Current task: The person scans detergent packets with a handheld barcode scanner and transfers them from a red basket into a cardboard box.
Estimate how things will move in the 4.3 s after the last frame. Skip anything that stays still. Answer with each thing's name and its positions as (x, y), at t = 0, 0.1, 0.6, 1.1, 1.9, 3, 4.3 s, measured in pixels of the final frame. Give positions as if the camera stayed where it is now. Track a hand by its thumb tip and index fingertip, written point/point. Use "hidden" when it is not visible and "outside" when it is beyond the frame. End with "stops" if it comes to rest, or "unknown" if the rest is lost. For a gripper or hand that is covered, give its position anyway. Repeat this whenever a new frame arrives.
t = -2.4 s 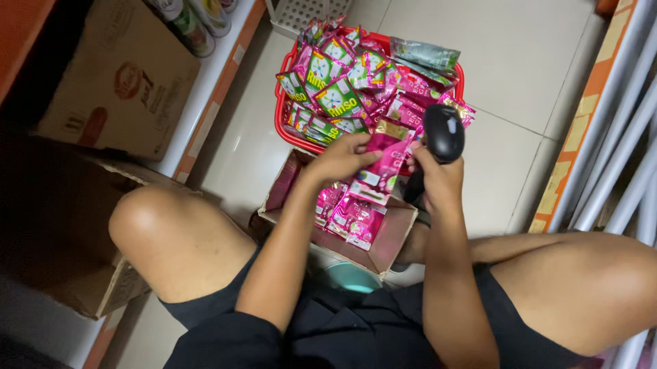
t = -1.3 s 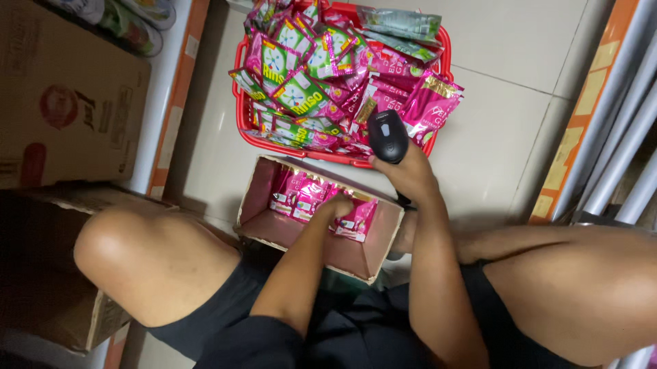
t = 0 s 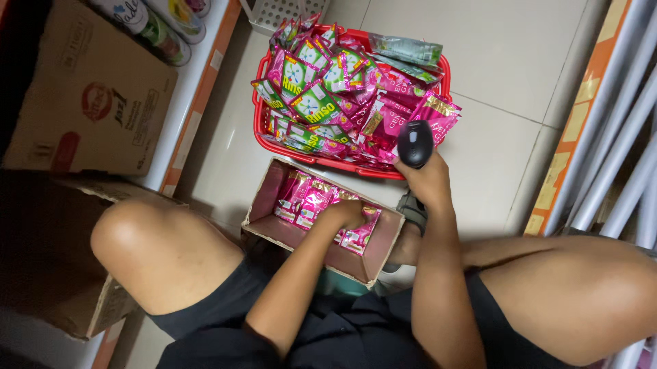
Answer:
black handheld barcode scanner: (415, 147) (425, 145) (455, 145) (457, 147) (451, 145) (422, 141) (393, 158)
pink detergent packet: (433, 119) (433, 119) (427, 131) (433, 125) (401, 108) (378, 168) (323, 136)
left hand: (365, 221)/(362, 216) (365, 225)/(360, 221) (374, 166)/(378, 159) (409, 148)/(400, 144) (381, 134)/(378, 128) (370, 160)/(375, 156) (316, 127)/(329, 118)
right hand: (392, 161)/(411, 154) (398, 156)/(418, 151) (426, 151)/(442, 150) (432, 152)/(440, 153) (424, 150)/(433, 153) (384, 151)/(408, 138) (365, 177)/(369, 170)

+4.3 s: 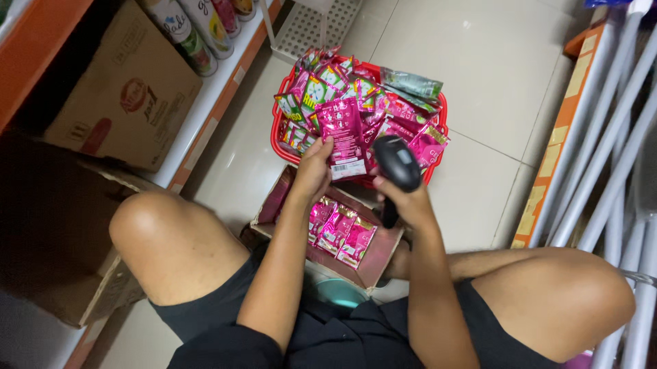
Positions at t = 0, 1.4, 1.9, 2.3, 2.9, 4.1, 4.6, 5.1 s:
black handheld barcode scanner: (396, 168) (378, 153) (377, 149) (375, 149) (384, 149) (448, 163) (445, 162) (441, 156)
pink detergent packet: (342, 138) (310, 213) (308, 207) (293, 211) (293, 213) (298, 205) stops
left hand: (329, 137)/(341, 131) (299, 214)/(298, 214) (306, 202)/(303, 203) (304, 202)/(302, 203) (316, 219)/(295, 197) (400, 168)/(397, 161) (408, 168)/(404, 162) (398, 187)/(400, 167)
right hand: (370, 182)/(374, 178) (354, 159)/(359, 164) (354, 155)/(360, 163) (352, 155)/(359, 162) (361, 154)/(367, 160) (422, 165)/(428, 168) (421, 159)/(425, 163) (405, 158)/(420, 150)

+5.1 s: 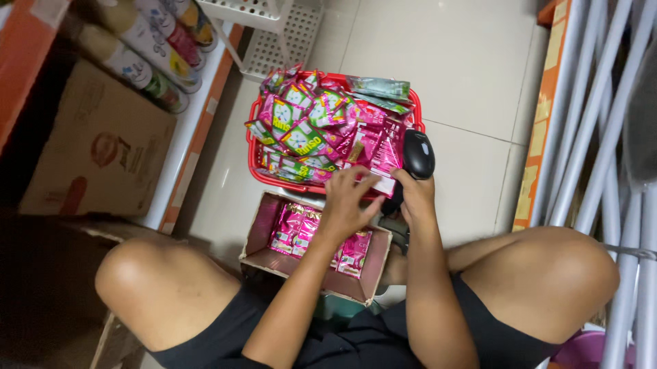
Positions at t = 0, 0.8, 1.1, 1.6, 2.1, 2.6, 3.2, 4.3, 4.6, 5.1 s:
black handheld barcode scanner: (417, 159) (343, 193) (336, 201) (349, 192) (366, 180) (363, 172) (372, 166) (415, 161) (417, 164) (402, 167)
pink detergent packet: (387, 155) (312, 147) (308, 152) (307, 159) (325, 207) (309, 209) (305, 232) (304, 236) (295, 238) (295, 238)
left hand: (379, 197)/(378, 177) (309, 164)/(311, 159) (308, 162)/(311, 158) (303, 164)/(309, 160) (338, 179)/(348, 191) (317, 202)/(319, 198) (306, 233)/(307, 232) (318, 242)/(313, 234) (343, 244)/(336, 241) (355, 210)/(360, 211)
right hand: (381, 166)/(396, 155) (331, 208)/(340, 213) (331, 222)/(338, 228) (329, 211)/(338, 213) (332, 194)/(346, 192) (335, 181)/(345, 181) (347, 174)/(352, 173) (389, 165)/(393, 169) (391, 171)/(394, 173) (381, 177)/(387, 176)

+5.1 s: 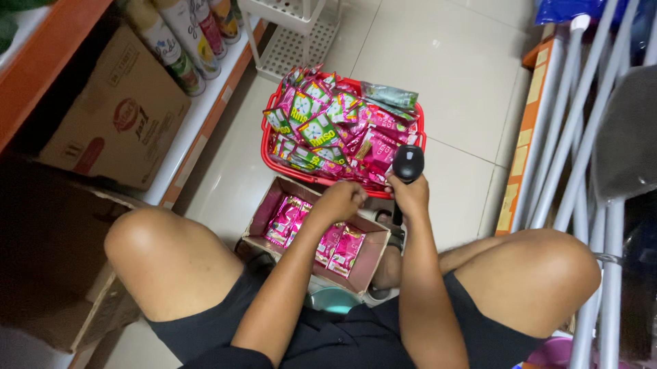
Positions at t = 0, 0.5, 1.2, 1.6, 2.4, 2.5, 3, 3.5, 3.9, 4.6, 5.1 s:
black handheld barcode scanner: (408, 167) (417, 166) (430, 164) (396, 159) (395, 162) (395, 162) (359, 175) (349, 188) (369, 172) (366, 164) (362, 166)
pink detergent packet: (377, 154) (382, 157) (390, 157) (354, 160) (351, 153) (350, 153) (327, 135) (331, 137) (327, 142) (333, 195) (334, 235)
left hand: (362, 201)/(365, 203) (370, 159)/(371, 153) (381, 157)/(378, 151) (352, 151)/(353, 149) (323, 129)/(348, 141) (334, 147)/(341, 146) (316, 144)/(321, 136) (316, 147)/(322, 141) (314, 140)/(320, 133) (336, 168)/(340, 183) (333, 230)/(328, 232)
right hand: (387, 174)/(392, 174) (395, 167)/(399, 170) (408, 162)/(411, 166) (378, 160)/(381, 158) (368, 169)/(375, 170) (370, 168)/(376, 170) (345, 190)/(359, 192) (345, 210)/(354, 204) (347, 191)/(360, 183) (341, 181)/(360, 173) (345, 182)/(355, 182)

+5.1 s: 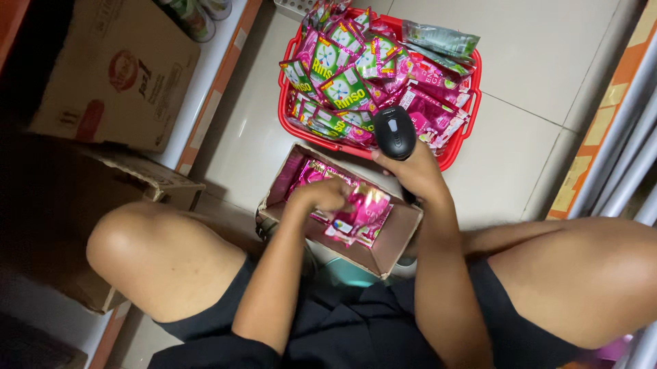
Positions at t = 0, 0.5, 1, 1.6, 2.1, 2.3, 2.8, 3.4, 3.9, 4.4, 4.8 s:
black handheld barcode scanner: (395, 137) (415, 131) (478, 130) (465, 130) (474, 133) (480, 135) (450, 125) (426, 133) (421, 136) (417, 137) (424, 133)
pink detergent packet: (428, 113) (428, 113) (428, 113) (428, 113) (432, 110) (435, 111) (404, 125) (371, 119) (345, 142) (364, 174) (369, 174)
left hand: (356, 206)/(351, 208) (350, 213)/(344, 209) (353, 213)/(350, 210) (408, 155)/(408, 150) (400, 121)/(399, 102) (419, 122)/(416, 115) (390, 121)/(390, 111) (369, 112)/(377, 119) (350, 114)/(372, 117) (359, 127)/(390, 155) (380, 147)/(384, 161)
right hand: (372, 156)/(385, 156) (392, 142)/(405, 144) (447, 130)/(454, 134) (436, 133)/(440, 134) (444, 132)/(449, 134) (450, 132)/(454, 133) (419, 127)/(429, 120) (390, 142)/(406, 131) (387, 145)/(395, 132) (384, 153)/(403, 149) (393, 141)/(408, 146)

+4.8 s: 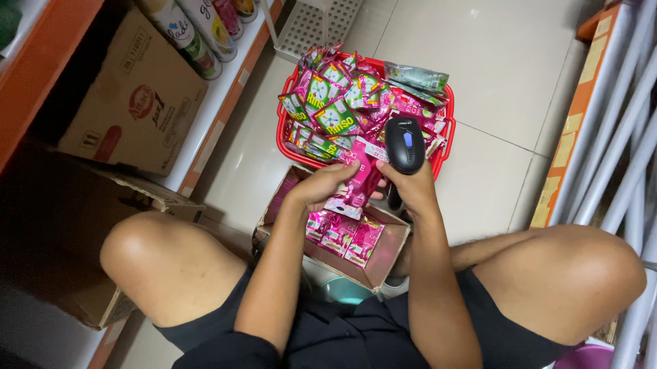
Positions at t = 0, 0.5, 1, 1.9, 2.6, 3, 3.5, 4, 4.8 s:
black handheld barcode scanner: (404, 150) (408, 149) (405, 151) (413, 150) (455, 151) (468, 149) (467, 149) (464, 140) (427, 147)
pink detergent packet: (356, 179) (350, 184) (331, 227) (330, 233) (340, 225) stops
pink detergent packet: hidden hidden hidden (402, 138) (402, 138) (402, 138) (411, 137) (404, 127) (375, 135)
left hand: (366, 160)/(371, 175) (354, 169)/(360, 172) (331, 221)/(333, 218) (340, 232)/(336, 230) (367, 239)/(364, 240) (391, 161)/(393, 156) (390, 132)/(385, 128) (384, 110)/(381, 107) (356, 114)/(345, 102)
right hand: (378, 157)/(391, 162) (380, 160)/(392, 159) (383, 159)/(388, 161) (390, 157)/(394, 158) (426, 152)/(430, 156) (439, 157)/(436, 158) (442, 156)/(435, 161) (435, 142)/(433, 146) (393, 153)/(403, 150)

